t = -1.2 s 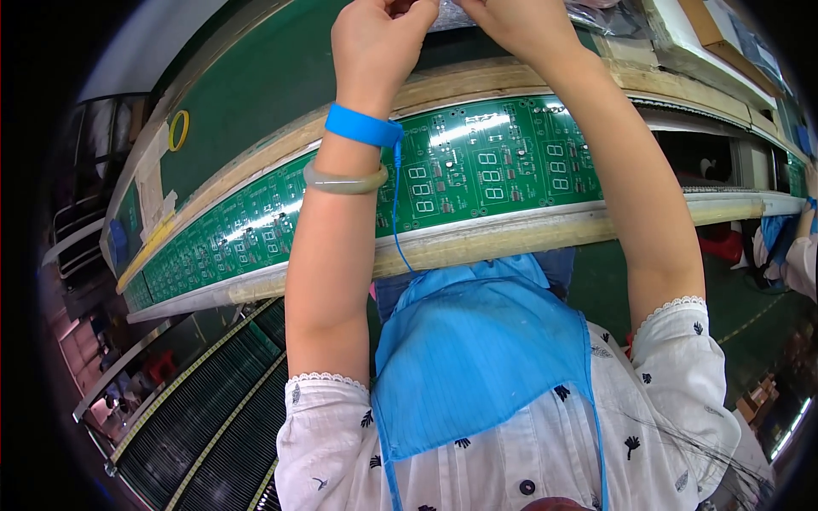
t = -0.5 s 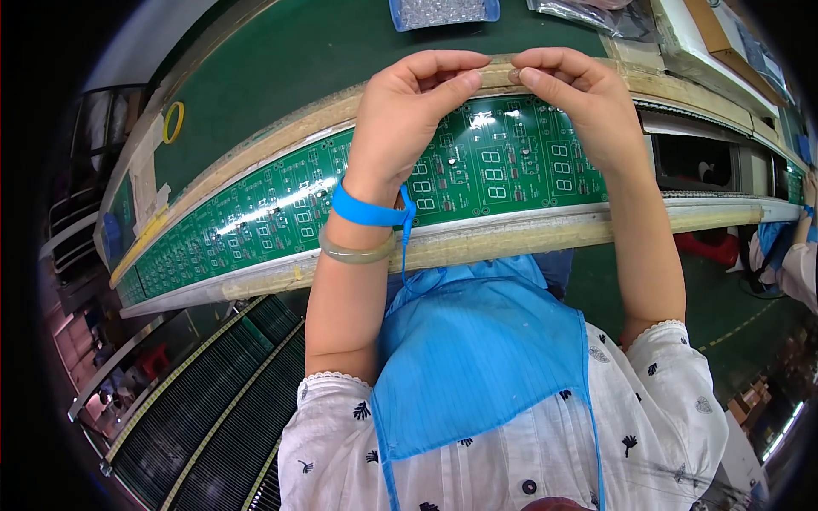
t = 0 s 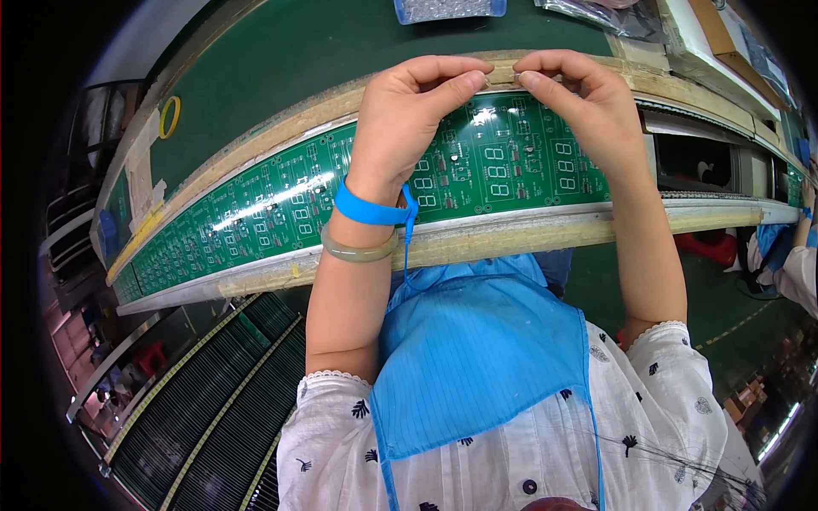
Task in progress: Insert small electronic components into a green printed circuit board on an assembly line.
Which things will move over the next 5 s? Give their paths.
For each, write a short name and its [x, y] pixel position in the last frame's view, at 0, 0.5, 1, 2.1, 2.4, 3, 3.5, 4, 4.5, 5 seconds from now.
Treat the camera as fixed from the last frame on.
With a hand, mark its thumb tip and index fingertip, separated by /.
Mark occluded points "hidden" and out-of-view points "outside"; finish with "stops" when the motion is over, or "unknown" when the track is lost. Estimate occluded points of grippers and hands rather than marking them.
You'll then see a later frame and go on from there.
small clear LED: [489, 73] [481, 80] [478, 82] [495, 96] [497, 102] [495, 104] [498, 106] hidden hidden hidden
small clear LED: [516, 73] [509, 93] [504, 101] hidden hidden hidden hidden hidden hidden hidden
left hand: [480, 79]/[484, 65] [473, 84]/[475, 72] [470, 88]/[473, 75] [487, 103]/[488, 92] [489, 107]/[491, 96] [483, 107]/[490, 94] [487, 107]/[492, 95] outside outside [446, 2]/outside
right hand: [527, 78]/[516, 65] [520, 96]/[519, 84] [515, 103]/[515, 93] [524, 92]/[530, 78] [526, 91]/[530, 78] [528, 91]/[532, 79] [530, 86]/[534, 74] outside outside outside

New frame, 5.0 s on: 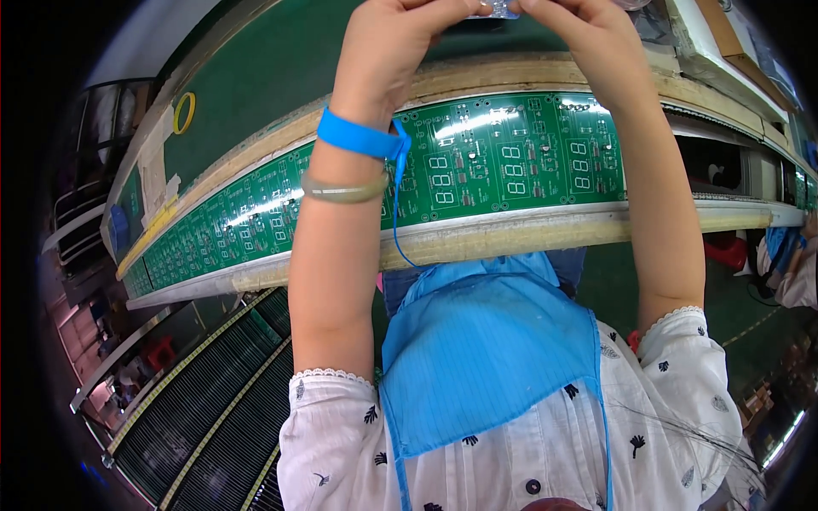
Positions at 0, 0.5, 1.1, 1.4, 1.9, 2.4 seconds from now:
small clear LED: [486, 5] [487, 56] [478, 72] [479, 78] [487, 90] [494, 104]
small clear LED: [514, 5] [509, 56] [507, 94] [505, 104] [503, 108] hidden
left hand: [466, 2]/outside [474, 60]/[479, 44] [469, 78]/[471, 66] [472, 82]/[474, 70] [481, 94]/[483, 80] [488, 109]/[490, 93]
right hand: [521, 0]/outside [526, 61]/[516, 45] [521, 100]/[505, 82] [519, 103]/[499, 86] [516, 108]/[497, 84] [523, 102]/[511, 67]

